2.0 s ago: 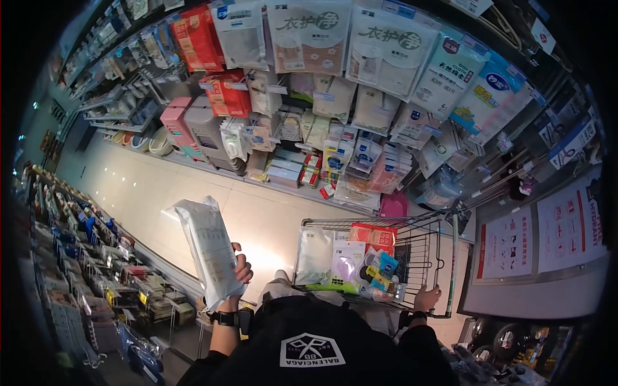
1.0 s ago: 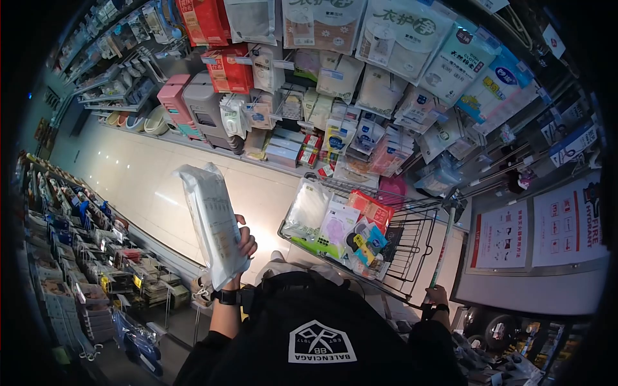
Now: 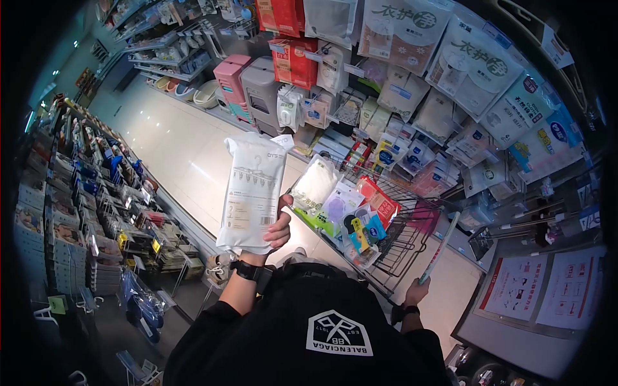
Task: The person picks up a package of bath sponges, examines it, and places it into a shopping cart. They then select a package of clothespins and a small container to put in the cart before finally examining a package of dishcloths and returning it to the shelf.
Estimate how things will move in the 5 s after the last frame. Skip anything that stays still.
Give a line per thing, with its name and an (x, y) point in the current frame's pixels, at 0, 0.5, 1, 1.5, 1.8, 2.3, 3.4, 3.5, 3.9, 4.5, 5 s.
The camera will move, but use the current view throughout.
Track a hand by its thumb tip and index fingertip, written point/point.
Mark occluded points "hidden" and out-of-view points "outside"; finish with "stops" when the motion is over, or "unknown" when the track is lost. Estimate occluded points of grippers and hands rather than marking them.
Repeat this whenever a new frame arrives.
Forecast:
shopping cart: (365, 220) (368, 217) (374, 217) (365, 221) (365, 221) (351, 197) (330, 180) (330, 182) (325, 189) stops
package of white clothespins: (253, 193) (308, 193) (355, 221) (440, 262) (470, 281) (495, 298) (549, 237) (545, 236) (532, 232) (519, 225) (519, 220)
left hand: (255, 195)/(289, 200) (293, 199)/(302, 196) (348, 233)/(347, 221) (409, 271)/(408, 264) (414, 278)/(411, 266) (394, 225)/(392, 205) (398, 202)/(385, 200) (400, 201)/(388, 195) (498, 210)/(497, 205) (528, 219)/(532, 205) (528, 217)/(530, 204)
right hand: (418, 278)/(427, 274) (409, 256)/(409, 262) (395, 248)/(407, 239) (437, 278)/(446, 264) (466, 295)/(472, 285) (496, 308)/(495, 300) (548, 238)/(544, 226) (546, 236)/(541, 224) (534, 236)/(535, 227) (523, 230)/(524, 222) (521, 221)/(521, 213)

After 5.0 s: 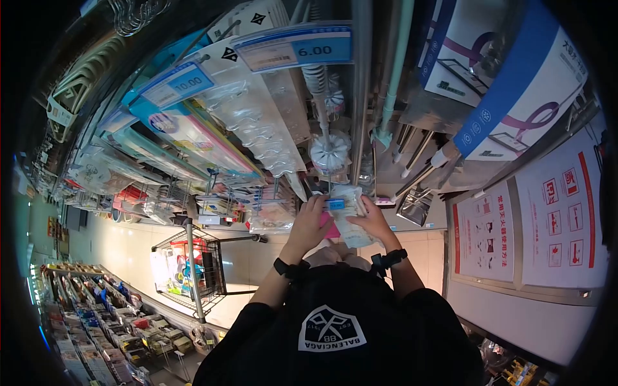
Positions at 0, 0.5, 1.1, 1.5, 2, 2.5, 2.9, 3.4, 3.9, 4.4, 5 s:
shopping cart: (191, 270) (191, 270) (191, 270) (191, 270) (191, 270) (191, 270) (191, 270) (191, 270) (191, 270) (186, 270) (181, 285)
package of white clothespins: (350, 215) (346, 215) (345, 213) (345, 213) (344, 212) (335, 197) hidden hidden hidden hidden hidden
left hand: (331, 220)/(326, 197) (330, 217)/(325, 196) (330, 214)/(327, 196) (332, 214)/(328, 193) (332, 214)/(325, 189) (323, 223)/(311, 196) (292, 262)/(282, 248) (272, 296)/(260, 289) (212, 315)/(195, 312) (202, 325)/(195, 319) (189, 341)/(190, 348)
right hand: (347, 219)/(354, 198) (346, 219)/(352, 197) (343, 217)/(347, 199) (344, 217)/(347, 198) (345, 216)/(347, 197) (334, 186)/(343, 173) (343, 217)/(347, 209) (340, 253)/(340, 246) (294, 263)/(292, 256) (232, 293)/(231, 286) (208, 286)/(207, 280)

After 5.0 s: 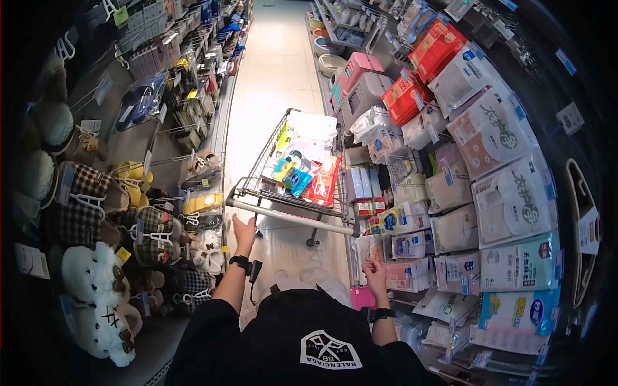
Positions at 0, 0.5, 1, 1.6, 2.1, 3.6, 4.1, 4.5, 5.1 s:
shopping cart: (299, 169) (278, 163) (280, 160) (278, 152) (273, 148) (276, 127) (297, 115) stops
white bath sponge package with green lettering: (314, 129) (314, 129) (314, 129) (314, 129) (314, 129) (322, 84) (333, 117) (372, 173) (402, 204)
left hand: (253, 218)/(235, 212) (259, 198)/(245, 197) (264, 198)/(247, 200) (257, 189)/(242, 189) (244, 172)/(236, 175) (249, 153)/(238, 156) (322, 121)/(324, 101) (353, 175)/(356, 166) (402, 220)/(400, 204)
right hand: (364, 266)/(366, 260) (387, 248)/(387, 243) (391, 225)/(390, 221) (359, 169)/(356, 168) (333, 146)/(330, 145) (332, 83)/(334, 86) (358, 110)/(359, 103) (406, 170)/(414, 162) (440, 260)/(446, 253)

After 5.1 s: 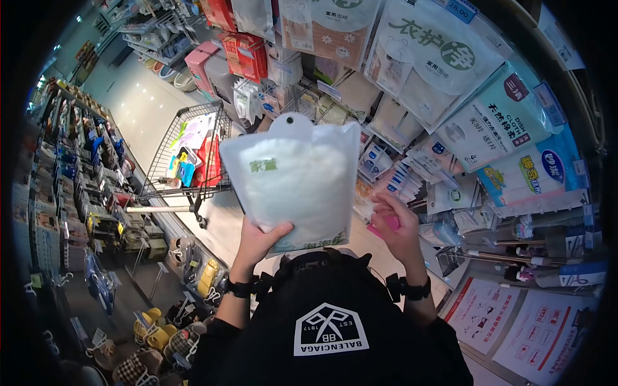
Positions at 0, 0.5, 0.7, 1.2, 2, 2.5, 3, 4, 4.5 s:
white bath sponge package with green lettering: (293, 185) (340, 188) (335, 194) (292, 223) (285, 240) (288, 248) (333, 235) (312, 242) (309, 206)
left hand: (289, 226)/(279, 204) (315, 230)/(287, 202) (328, 237)/(299, 201) (278, 248)/(295, 230) (277, 266)/(290, 244) (289, 275)/(299, 250) (321, 271)/(306, 242) (296, 257)/(291, 236) (270, 217)/(266, 183)
right hand: (375, 217)/(378, 200) (354, 231)/(353, 211) (360, 239)/(349, 213) (321, 288)/(306, 270) (308, 288)/(303, 268) (313, 297)/(308, 274) (355, 272)/(352, 241) (339, 255)/(341, 241) (305, 223)/(316, 206)

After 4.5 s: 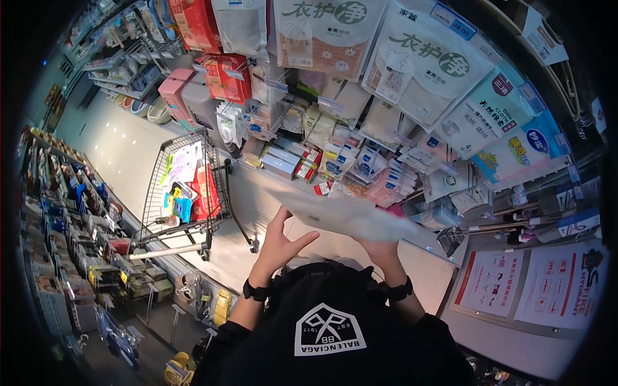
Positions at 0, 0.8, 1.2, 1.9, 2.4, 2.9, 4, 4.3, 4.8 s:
white bath sponge package with green lettering: (343, 216) (355, 194) (348, 184) (391, 166) (396, 156) (397, 157) (380, 128) (380, 128) (370, 122)
left hand: (315, 234)/(302, 203) (299, 248)/(314, 212) (319, 204)/(320, 187) (394, 164)/(395, 136) (405, 151)/(405, 127) (406, 155)/(406, 128) (260, 208)/(246, 192) (226, 226)/(213, 213) (223, 235)/(212, 224)
right hand: (351, 232)/(357, 215) (379, 203)/(376, 193) (361, 195)/(367, 178) (397, 174)/(404, 167) (398, 163)/(402, 155) (403, 145)/(407, 140) (383, 150)/(395, 147) (392, 135)/(408, 132) (374, 128)/(382, 127)

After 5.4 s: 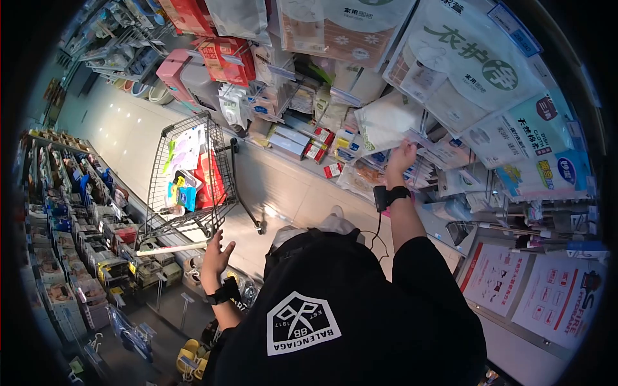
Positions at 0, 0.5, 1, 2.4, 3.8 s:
white bath sponge package with green lettering: (388, 123) (387, 167) (391, 178) (411, 160) (398, 121)
left hand: (234, 244)/(220, 230) (243, 245)/(231, 232) (250, 239)/(239, 225) (368, 191)/(367, 170) (221, 236)/(203, 231)
right hand: (405, 140)/(401, 142) (418, 176)/(413, 179) (417, 187)/(412, 190) (435, 166)/(430, 169) (356, 159)/(359, 151)

